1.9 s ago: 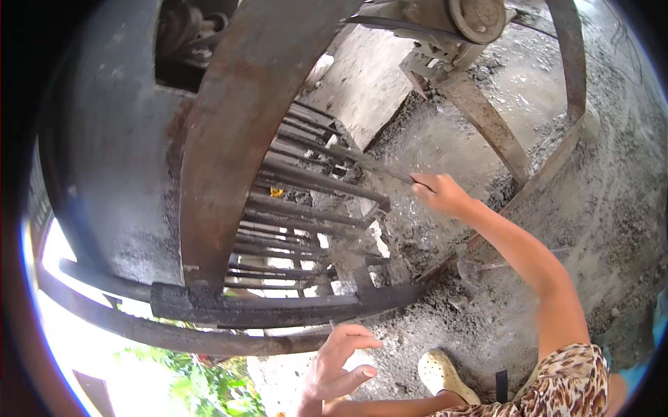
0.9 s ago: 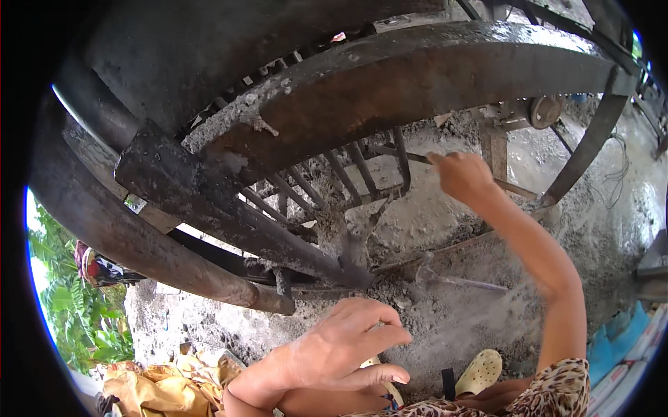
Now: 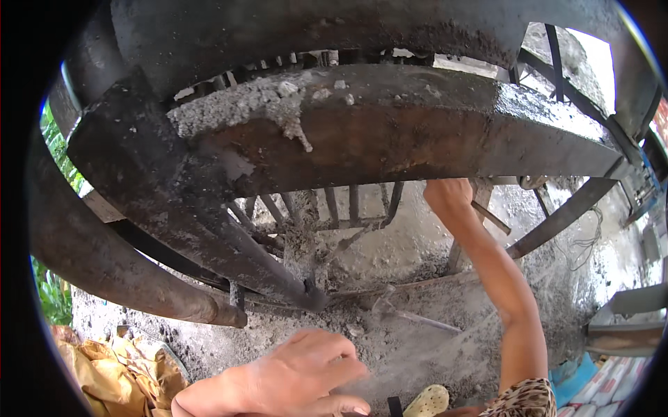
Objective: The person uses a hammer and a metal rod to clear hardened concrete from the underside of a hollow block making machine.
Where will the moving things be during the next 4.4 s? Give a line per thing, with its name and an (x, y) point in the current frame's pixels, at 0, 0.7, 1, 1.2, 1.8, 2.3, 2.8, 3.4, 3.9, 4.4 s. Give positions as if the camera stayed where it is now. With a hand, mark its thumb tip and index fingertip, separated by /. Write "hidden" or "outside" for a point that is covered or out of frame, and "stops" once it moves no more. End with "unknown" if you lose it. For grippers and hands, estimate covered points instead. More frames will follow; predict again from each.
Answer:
long metal rod: (484, 212) (491, 206) (494, 204) (486, 181) (487, 194) (484, 181) (423, 244) (380, 302) (333, 276) (333, 277)
left hand: (363, 408)/(362, 372) (353, 416)/(348, 373) (377, 416)/(376, 381) outside/(391, 383) outside/(372, 397) outside/(372, 387) outside/(365, 382) (408, 412)/(394, 379) (380, 317)/(365, 316) (375, 306)/(360, 312)
right hand: (434, 174)/(430, 163) (403, 163)/(402, 154) (444, 168)/(433, 156) (432, 166)/(418, 156) (429, 167)/(419, 155) (431, 167)/(416, 154) (446, 285)/(444, 293) (419, 365)/(416, 369) (359, 330)/(362, 340) (364, 332)/(364, 343)

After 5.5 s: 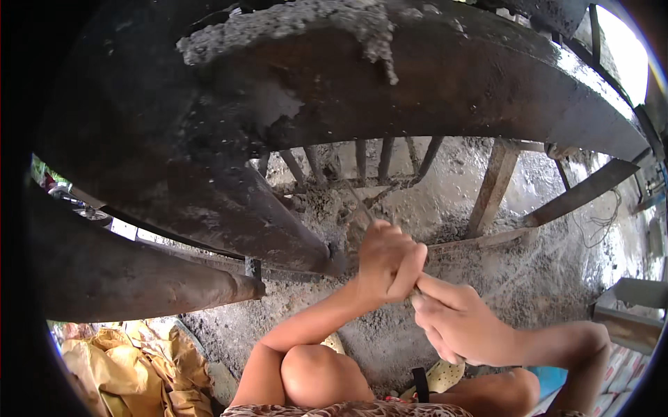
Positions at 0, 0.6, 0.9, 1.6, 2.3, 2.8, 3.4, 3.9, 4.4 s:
long metal rod: (371, 219) (348, 200) (385, 205) (359, 198) (366, 213) (363, 214) (367, 217) (375, 215) (452, 268)
left hand: (416, 252)/(403, 263) (401, 225)/(387, 241) (460, 257)/(452, 227) (419, 232)/(419, 227) (406, 261)/(395, 258) (393, 268)/(384, 266) (368, 245)/(370, 237) (366, 229)/(383, 231) (427, 290)/(438, 290)
right hand: (415, 295)/(397, 282) (401, 274)/(398, 270) (493, 292)/(481, 271) (436, 304)/(434, 276) (393, 294)/(386, 266) (381, 296)/(381, 266) (379, 252)/(364, 245) (390, 280)/(396, 231) (512, 320)/(512, 318)

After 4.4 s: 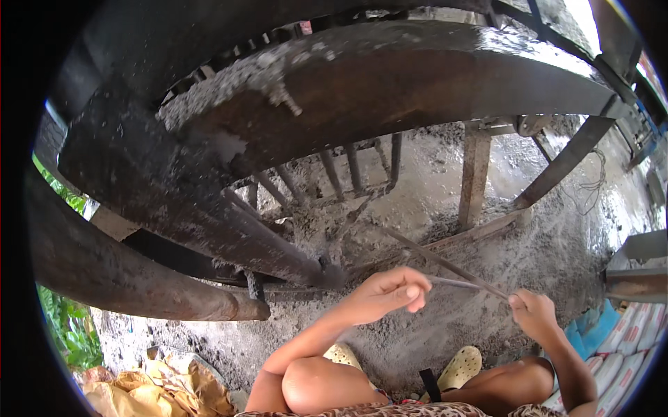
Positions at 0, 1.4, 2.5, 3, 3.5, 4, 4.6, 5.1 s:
long metal rod: (444, 263) hidden hidden hidden (401, 121) (379, 135) (399, 123) (424, 114)
left hand: (411, 284)/(424, 283) (392, 366)/(374, 360) (345, 359)/(334, 353) (351, 363)/(337, 356) (359, 351)/(351, 340) (377, 332)/(366, 323) (357, 358)/(347, 347) (396, 348)/(382, 336)
right hand: (513, 302)/(513, 299) (432, 111)/(436, 99) (426, 119)/(437, 114) (401, 130)/(408, 127) (423, 121)/(432, 119) (397, 141)/(402, 142) (420, 122)/(428, 122) (448, 115)/(456, 116)

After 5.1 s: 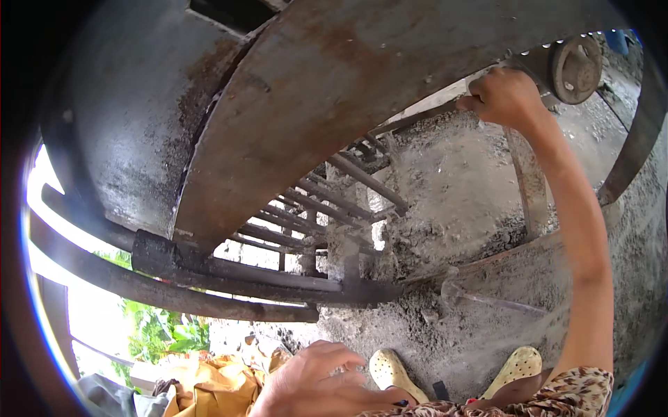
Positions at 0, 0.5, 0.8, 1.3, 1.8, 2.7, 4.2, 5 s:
long metal rod: (428, 114) (403, 136) (417, 125) (414, 123) (384, 140) (391, 136) (412, 126) (400, 141)
left hand: (359, 373)/(358, 359) (379, 390)/(379, 368) (359, 386)/(357, 367) (341, 383)/(343, 368) (367, 394)/(369, 375) (353, 391)/(351, 375) (358, 401)/(366, 382) (354, 396)/(363, 378)
right hand: (457, 106)/(475, 102) (425, 131)/(445, 124) (424, 123)/(444, 118) (425, 114)/(442, 105) (409, 129)/(417, 124) (414, 123)/(429, 115) (441, 113)/(451, 109) (426, 137)/(439, 132)

